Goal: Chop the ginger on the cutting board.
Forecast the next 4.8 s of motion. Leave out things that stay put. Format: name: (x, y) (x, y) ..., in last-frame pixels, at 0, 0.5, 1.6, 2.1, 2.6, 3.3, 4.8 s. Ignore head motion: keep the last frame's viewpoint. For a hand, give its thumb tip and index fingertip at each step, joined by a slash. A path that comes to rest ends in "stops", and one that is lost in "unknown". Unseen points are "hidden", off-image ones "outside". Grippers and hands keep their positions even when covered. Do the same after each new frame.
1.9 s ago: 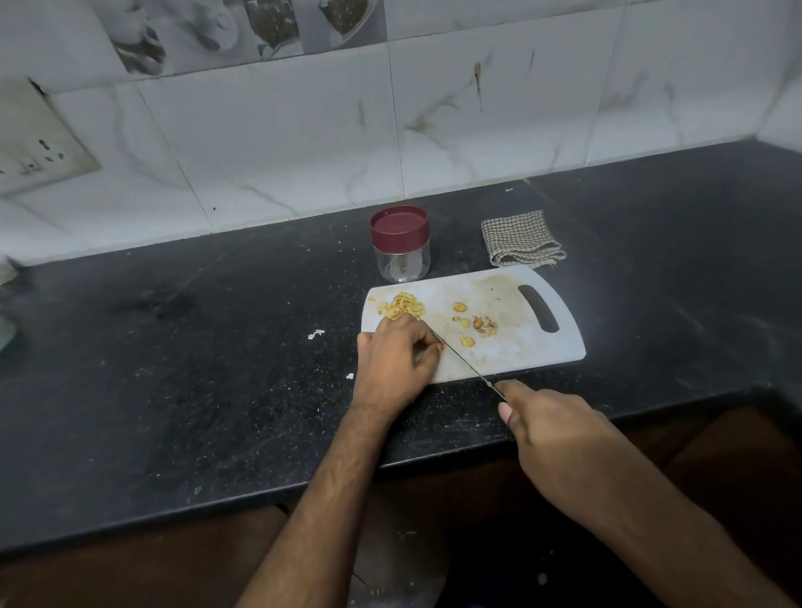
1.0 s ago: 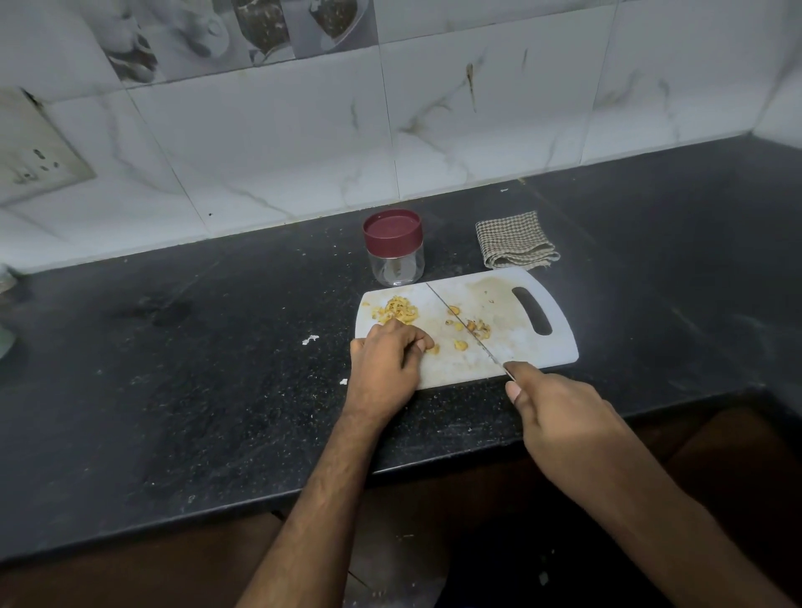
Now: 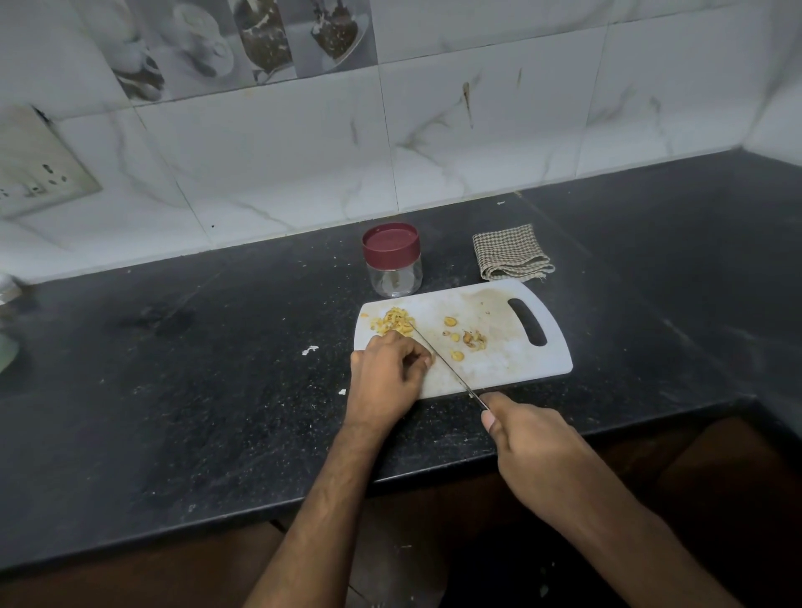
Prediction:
kitchen knife with black handle: (456, 375) (450, 376) (447, 371) (444, 371) (450, 353) (481, 380) (464, 294)
left hand: (428, 355)/(424, 360) (427, 356)/(421, 363) (427, 354)/(423, 363) (428, 355)/(424, 362) (413, 353)/(419, 356) (414, 332)/(416, 335) (397, 334)/(406, 334)
right hand: (485, 404)/(477, 406) (489, 414)/(473, 402) (483, 411)/(476, 423) (480, 410)/(473, 419) (486, 381)/(476, 360) (513, 412)/(501, 367) (500, 326)/(499, 301)

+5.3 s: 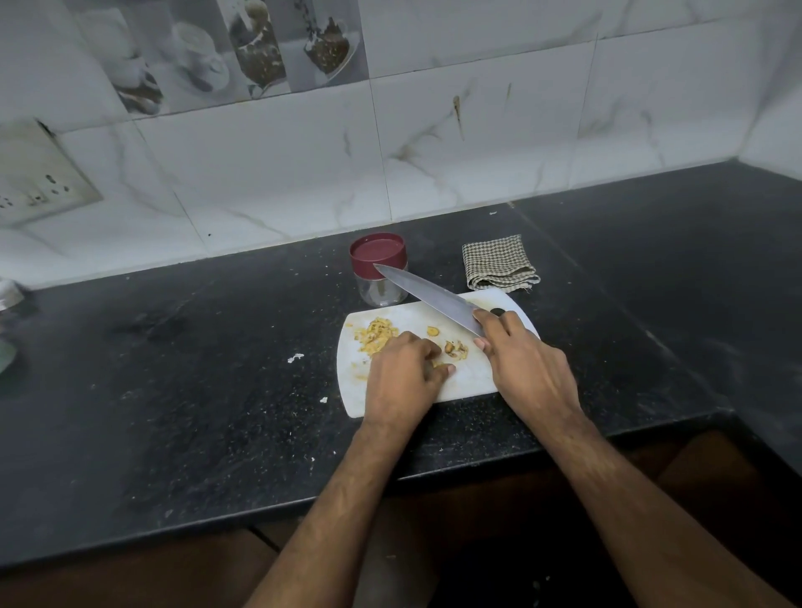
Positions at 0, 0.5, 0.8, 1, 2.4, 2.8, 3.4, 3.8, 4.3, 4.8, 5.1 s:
kitchen knife with black handle: (446, 303) (446, 305) (444, 304) (444, 305) (434, 372) (422, 393) stops
ginger slice: (445, 369) (420, 366) (404, 365) (408, 372) stops
left hand: (452, 363)/(437, 349) (448, 368)/(435, 366) (406, 360)/(403, 362) (403, 362)/(409, 368) (409, 370)/(405, 361) (407, 370)/(402, 372) (409, 370)/(403, 374) (411, 372)/(406, 374) (407, 373)/(406, 374) (408, 373)/(409, 366) (409, 374)/(405, 365)
right hand: (481, 336)/(481, 310) (480, 337)/(480, 310) (479, 337)/(480, 311) (480, 337)/(481, 311) (465, 414)/(457, 421) (446, 432)/(445, 419) (454, 440)/(442, 421) (457, 443)/(445, 425) (450, 438)/(440, 425) (449, 432)/(442, 425) (457, 445)/(446, 445)

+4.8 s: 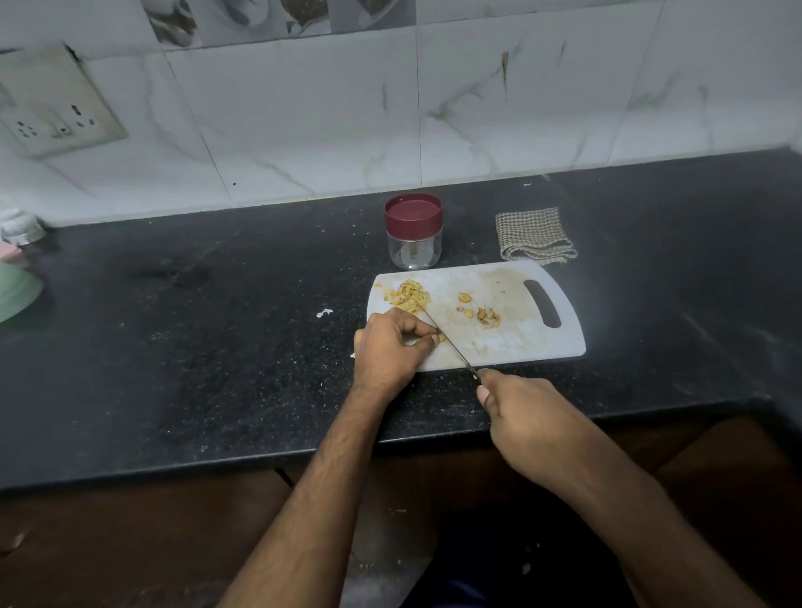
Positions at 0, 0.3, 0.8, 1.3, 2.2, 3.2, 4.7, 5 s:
kitchen knife with black handle: (459, 352) (458, 356) (458, 355) (457, 354) (457, 356) (462, 338) (508, 316) (485, 325)
left hand: (441, 336)/(444, 329) (441, 338)/(438, 328) (439, 337)/(436, 332) (437, 335)/(435, 331) (434, 336)/(431, 338) (418, 328)/(424, 322) (407, 318)/(411, 309) (416, 309)/(418, 308)
right hand: (487, 393)/(477, 387) (494, 407)/(481, 406) (493, 405)/(477, 397) (494, 403)/(478, 399) (489, 402)/(476, 405) (489, 373)/(483, 356) (556, 372)/(538, 367) (531, 367)/(513, 353)

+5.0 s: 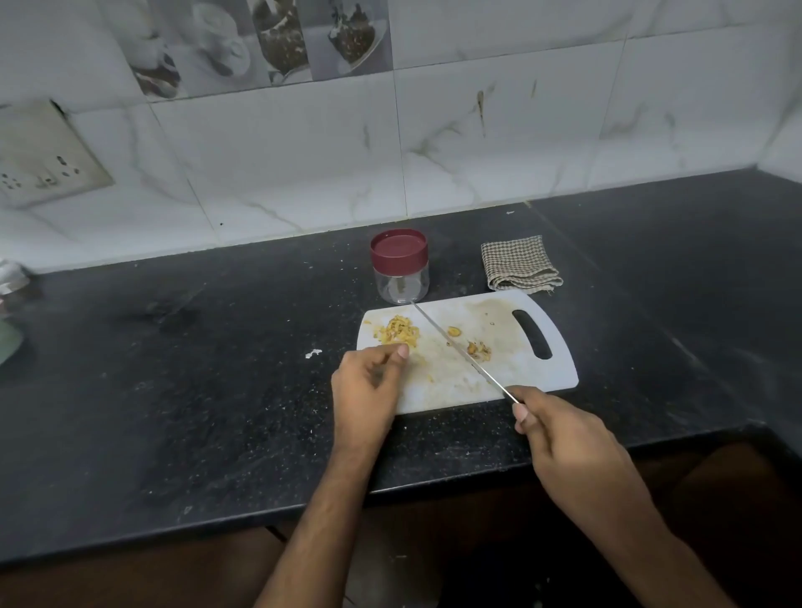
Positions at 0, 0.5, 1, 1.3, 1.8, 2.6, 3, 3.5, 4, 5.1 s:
kitchen knife with black handle: (475, 364) (467, 367) (469, 380) (475, 364) (508, 355) (483, 371) (475, 373) (458, 389) (455, 388) (448, 388)
ginger slice: (458, 348) (458, 348) (458, 348) hidden hidden (441, 369) (434, 376) stops
left hand: (404, 348)/(407, 347) (432, 368)/(425, 359) (421, 356)/(418, 366) (403, 361)/(411, 349) (462, 339)/(460, 338) (433, 362)/(441, 369) (432, 368)/(438, 371) (436, 375)/(436, 384) (433, 378)/(434, 388) (432, 374)/(430, 378)
right hand: (523, 405)/(504, 391) (517, 407)/(499, 392) (514, 412)/(496, 397) (521, 409)/(503, 395) (545, 407)/(528, 414) (523, 406)/(504, 389) (509, 409)/(493, 386) (504, 427)/(482, 416) (501, 431)/(476, 410) (484, 435)/(465, 428)

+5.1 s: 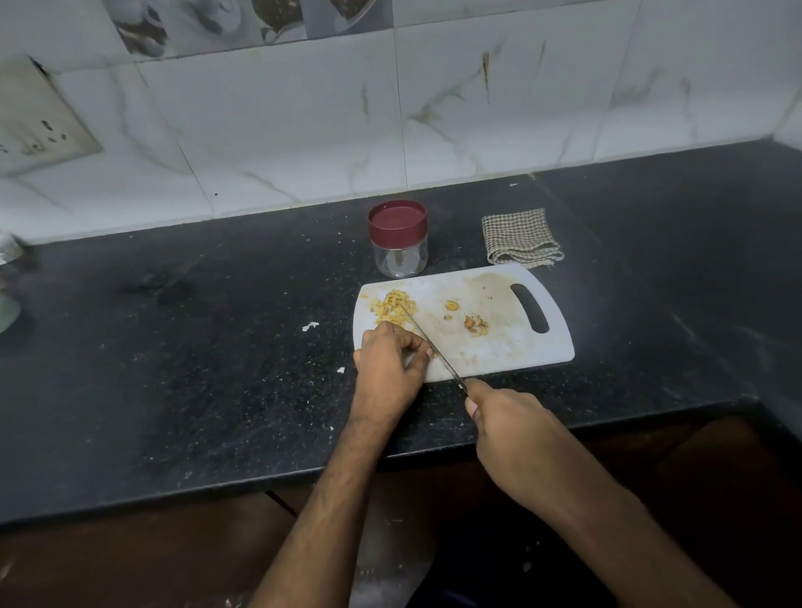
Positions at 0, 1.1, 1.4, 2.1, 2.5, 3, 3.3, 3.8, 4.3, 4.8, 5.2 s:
kitchen knife with black handle: (445, 361) (436, 358) (438, 341) (437, 358) (432, 355) (438, 347) (462, 358) (486, 357) (488, 336) (506, 321) (485, 340)
left hand: (430, 348)/(427, 352) (424, 349)/(424, 354) (421, 343)/(426, 348) (425, 354)/(427, 353) (424, 355)/(425, 355) (402, 357)/(401, 320) (418, 359)/(444, 331) (397, 329)/(395, 296) (420, 326)/(411, 331) (452, 307)/(450, 306) (435, 305)/(437, 312)
right hand: (479, 408)/(461, 400) (468, 410)/(454, 406) (467, 383)/(458, 376) (471, 400)/(459, 407) (471, 407)/(458, 405) (465, 379)/(458, 352) (485, 385)/(478, 359) (514, 391)/(509, 359) (525, 376)/(512, 358) (546, 362)/(526, 360) (524, 376)/(507, 370)

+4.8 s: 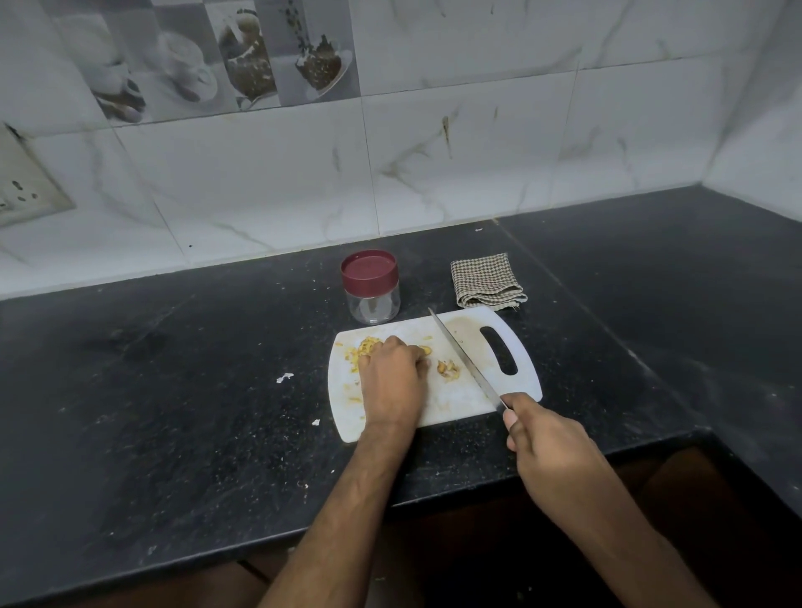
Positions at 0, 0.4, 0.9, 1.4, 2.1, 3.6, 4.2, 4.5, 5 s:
kitchen knife with black handle: (472, 367) (454, 386) (466, 363) (453, 371) (452, 374) (462, 377) (429, 401) (424, 399) (423, 398)
ginger slice: (426, 350) (426, 350) (426, 350) (426, 350) (426, 350) (417, 363) (407, 387) stops
left hand: (424, 352)/(422, 350) (407, 350)/(410, 357) (383, 355)/(388, 343) (382, 347)/(393, 342) (391, 362)/(391, 331) (406, 362)/(391, 324) (406, 383)/(402, 376) (406, 382)/(403, 378) (408, 383)/(405, 383)
right hand: (511, 407)/(494, 404) (492, 421)/(477, 415) (499, 400)/(487, 396) (485, 404)/(472, 401) (483, 407)/(471, 396) (493, 412)/(482, 415) (459, 432)/(452, 435) (463, 436)/(449, 424) (464, 435)/(445, 426)

